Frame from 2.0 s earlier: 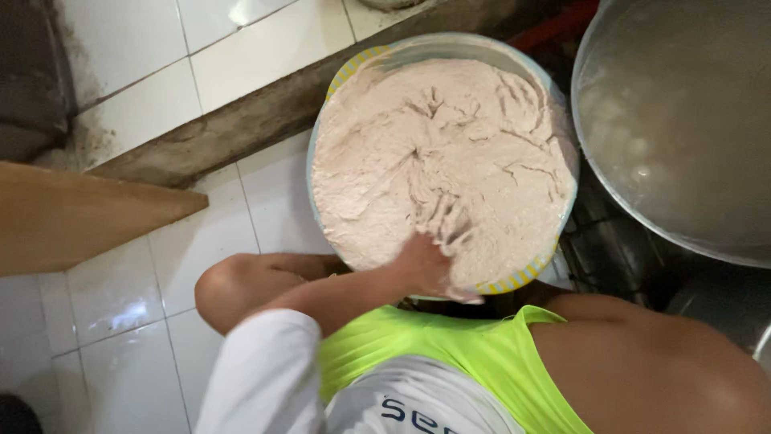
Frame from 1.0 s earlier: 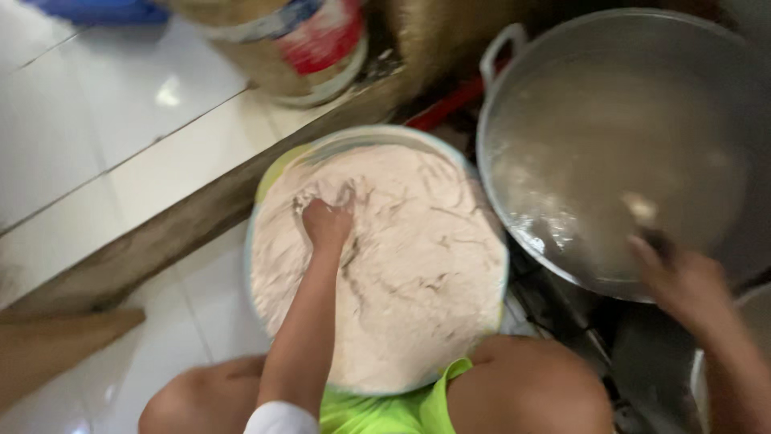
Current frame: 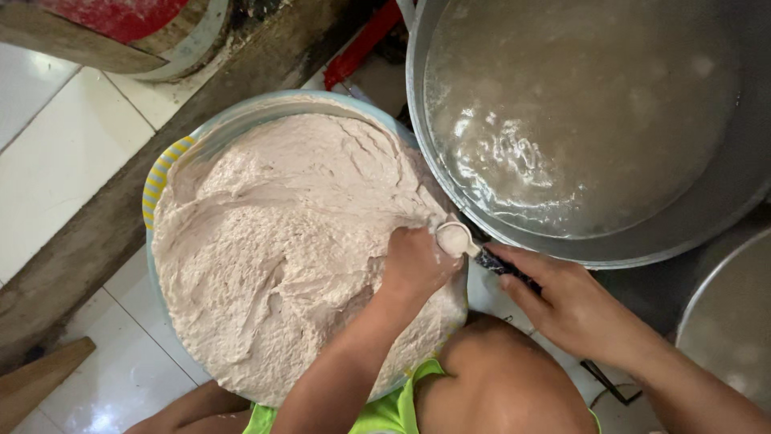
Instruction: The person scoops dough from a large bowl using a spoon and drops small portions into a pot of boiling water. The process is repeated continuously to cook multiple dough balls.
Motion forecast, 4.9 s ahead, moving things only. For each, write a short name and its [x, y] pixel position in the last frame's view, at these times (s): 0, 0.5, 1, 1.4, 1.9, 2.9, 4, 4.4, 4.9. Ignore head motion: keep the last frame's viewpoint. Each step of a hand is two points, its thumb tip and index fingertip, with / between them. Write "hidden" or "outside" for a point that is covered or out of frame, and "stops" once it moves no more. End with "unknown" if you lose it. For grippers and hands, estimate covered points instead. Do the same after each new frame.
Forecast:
small white scoop spoon with black handle: [484, 257] [581, 203] [486, 270] [575, 209] [481, 269] [519, 233] [488, 257] [553, 220] [485, 257]
left hand: [460, 251]/[448, 241] [466, 233]/[450, 231] [464, 248]/[448, 249] [472, 246]/[457, 250] [458, 261]/[444, 252] [459, 233]/[447, 233] [467, 257]/[456, 249] [470, 245]/[428, 259] [464, 252]/[454, 237]
right hand: [503, 280]/[496, 245] [588, 228]/[591, 199] [506, 294]/[492, 260] [585, 240]/[589, 207] [500, 292]/[487, 256] [546, 256]/[537, 234] [509, 287]/[500, 248] [563, 255]/[565, 216] [503, 286]/[494, 248]

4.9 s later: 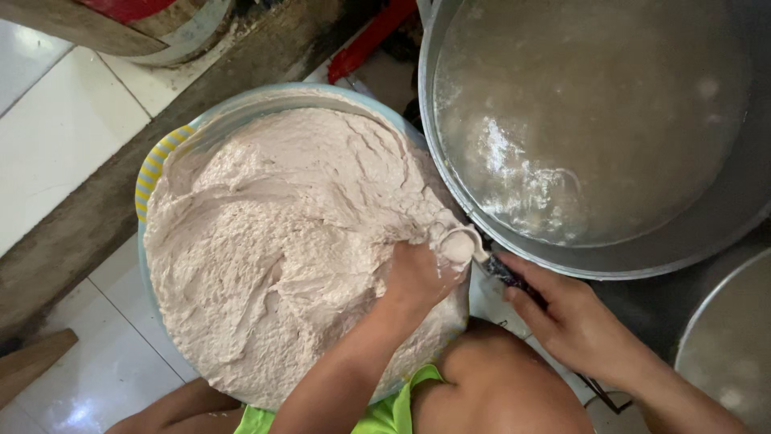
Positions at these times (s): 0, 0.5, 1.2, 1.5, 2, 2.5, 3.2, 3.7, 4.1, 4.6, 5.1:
small white scoop spoon with black handle: [492, 264] [567, 173] [502, 243] [485, 255] [566, 168] [488, 241] [485, 251] [517, 168] [557, 115] [476, 230] [541, 159]
left hand: [468, 257]/[459, 242] [434, 237]/[398, 252] [461, 238]/[454, 236] [463, 241]/[445, 235] [463, 225]/[448, 228] [460, 238]/[440, 234] [462, 240]/[449, 234] [368, 200]/[330, 216] [443, 232]/[415, 241] [453, 225]/[444, 213] [461, 221]/[438, 218]
right hand: [509, 294]/[501, 255] [570, 197]/[566, 170] [531, 268]/[517, 239] [513, 276]/[496, 245] [576, 204]/[570, 177] [511, 259]/[494, 229] [510, 281]/[495, 243] [524, 195]/[513, 168] [559, 135]/[571, 109] [498, 259]/[493, 229] [553, 186]/[552, 150]

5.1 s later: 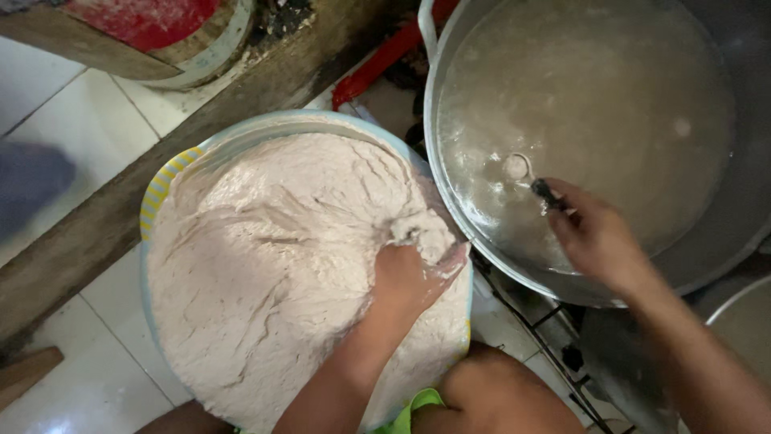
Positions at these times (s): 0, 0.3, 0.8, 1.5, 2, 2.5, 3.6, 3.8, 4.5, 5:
small white scoop spoon with black handle: [540, 188] [506, 243] [502, 223] [475, 267] [558, 172] [598, 157] [533, 209] [554, 198] [586, 185] [519, 245]
left hand: [463, 247]/[440, 244] [455, 244]/[444, 247] [457, 247]/[434, 250] [457, 259]/[446, 254] [317, 223]/[292, 237] [382, 231]/[360, 247] [451, 261]/[412, 274] [451, 254]/[414, 273] [440, 262]/[409, 283] [442, 258]/[426, 268]
right hand: [551, 215]/[550, 179] [531, 263]/[519, 233] [521, 251]/[505, 216] [497, 291]/[484, 257] [565, 196]/[558, 170] [588, 179]/[606, 153] [549, 239]/[540, 202] [561, 223]/[554, 190] [579, 215]/[593, 180] [528, 277]/[535, 243]

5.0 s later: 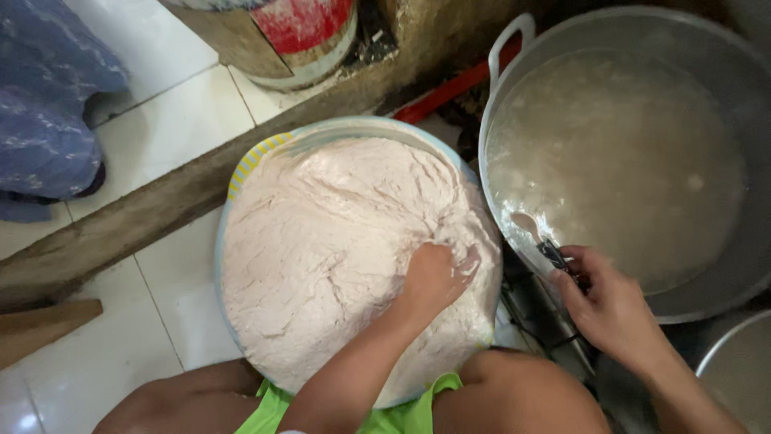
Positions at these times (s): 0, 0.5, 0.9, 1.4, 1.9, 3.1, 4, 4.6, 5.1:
small white scoop spoon with black handle: [548, 250] [504, 283] [513, 282] [515, 281] [517, 283] [518, 288] [521, 290] [559, 259] [515, 294]
left hand: [476, 258]/[458, 268] [479, 278]/[469, 275] [469, 288]/[448, 271] [478, 276]/[470, 272] [481, 278]/[462, 271] [491, 286]/[481, 279] [487, 291]/[485, 283] [499, 279]/[460, 289] [492, 295]/[481, 286]
right hand: [554, 277]/[562, 251] [519, 304]/[514, 276] [523, 301]/[513, 278] [529, 299]/[523, 277] [535, 302]/[531, 284] [536, 315]/[527, 284] [536, 315]/[527, 283] [572, 286]/[571, 253] [527, 316]/[517, 283]

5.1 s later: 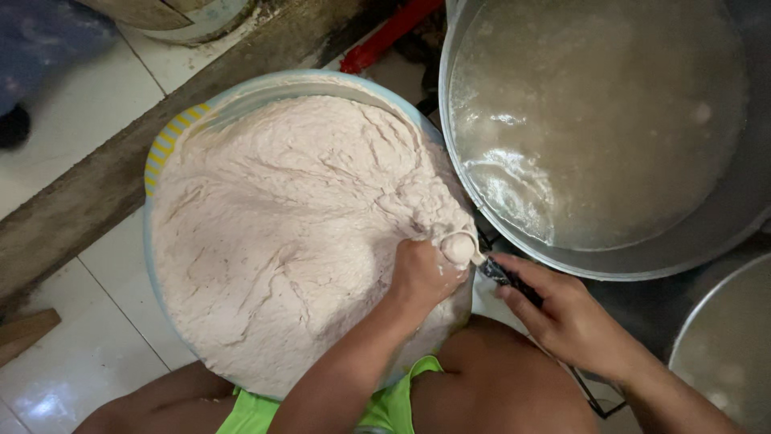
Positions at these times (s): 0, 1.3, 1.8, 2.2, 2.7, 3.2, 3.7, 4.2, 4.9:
small white scoop spoon with black handle: [492, 269] [581, 197] [506, 251] [488, 266] [552, 212] [506, 253] [501, 255] [605, 172] [485, 255]
left hand: [469, 265]/[457, 256] [464, 243]/[440, 232] [467, 246]/[459, 239] [461, 257]/[438, 241] [459, 245]/[435, 254] [464, 257]/[461, 247] [418, 197]/[382, 220] [443, 197]/[412, 217] [461, 249]/[449, 239]
right hand: [506, 293]/[493, 256] [589, 230]/[601, 192] [521, 280]/[518, 249] [508, 289]/[492, 255] [565, 239]/[560, 211] [529, 279]/[522, 245] [527, 276]/[510, 243] [616, 197]/[625, 171] [506, 277]/[494, 248]

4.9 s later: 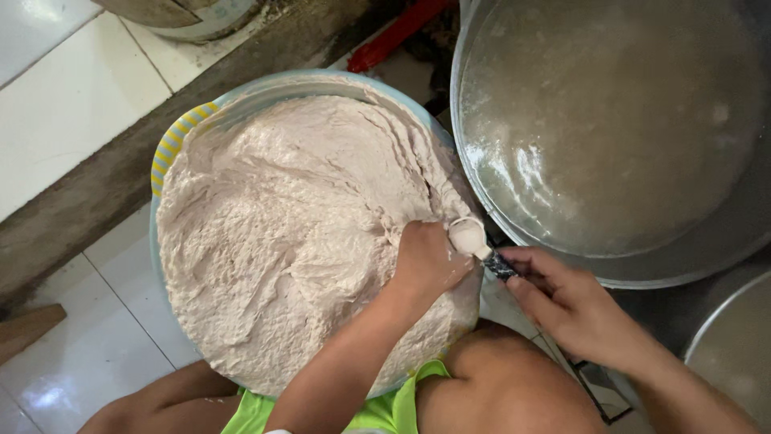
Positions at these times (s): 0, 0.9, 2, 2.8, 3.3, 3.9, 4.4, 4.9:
small white scoop spoon with black handle: [494, 260] [496, 260] [500, 266] [571, 132] [505, 239] [545, 187] [496, 244] [584, 207]
left hand: [469, 253]/[456, 242] [470, 252]/[460, 239] [474, 258]/[462, 246] [448, 213]/[408, 233] [467, 238]/[463, 224] [475, 224]/[452, 224] [472, 243]/[461, 231] [477, 253]/[442, 248]
right hand: [515, 283]/[502, 253] [516, 282]/[504, 247] [516, 289]/[504, 253] [571, 151]/[582, 125] [529, 265]/[518, 235] [555, 207]/[552, 187] [516, 271]/[510, 238] [588, 235]/[590, 197]

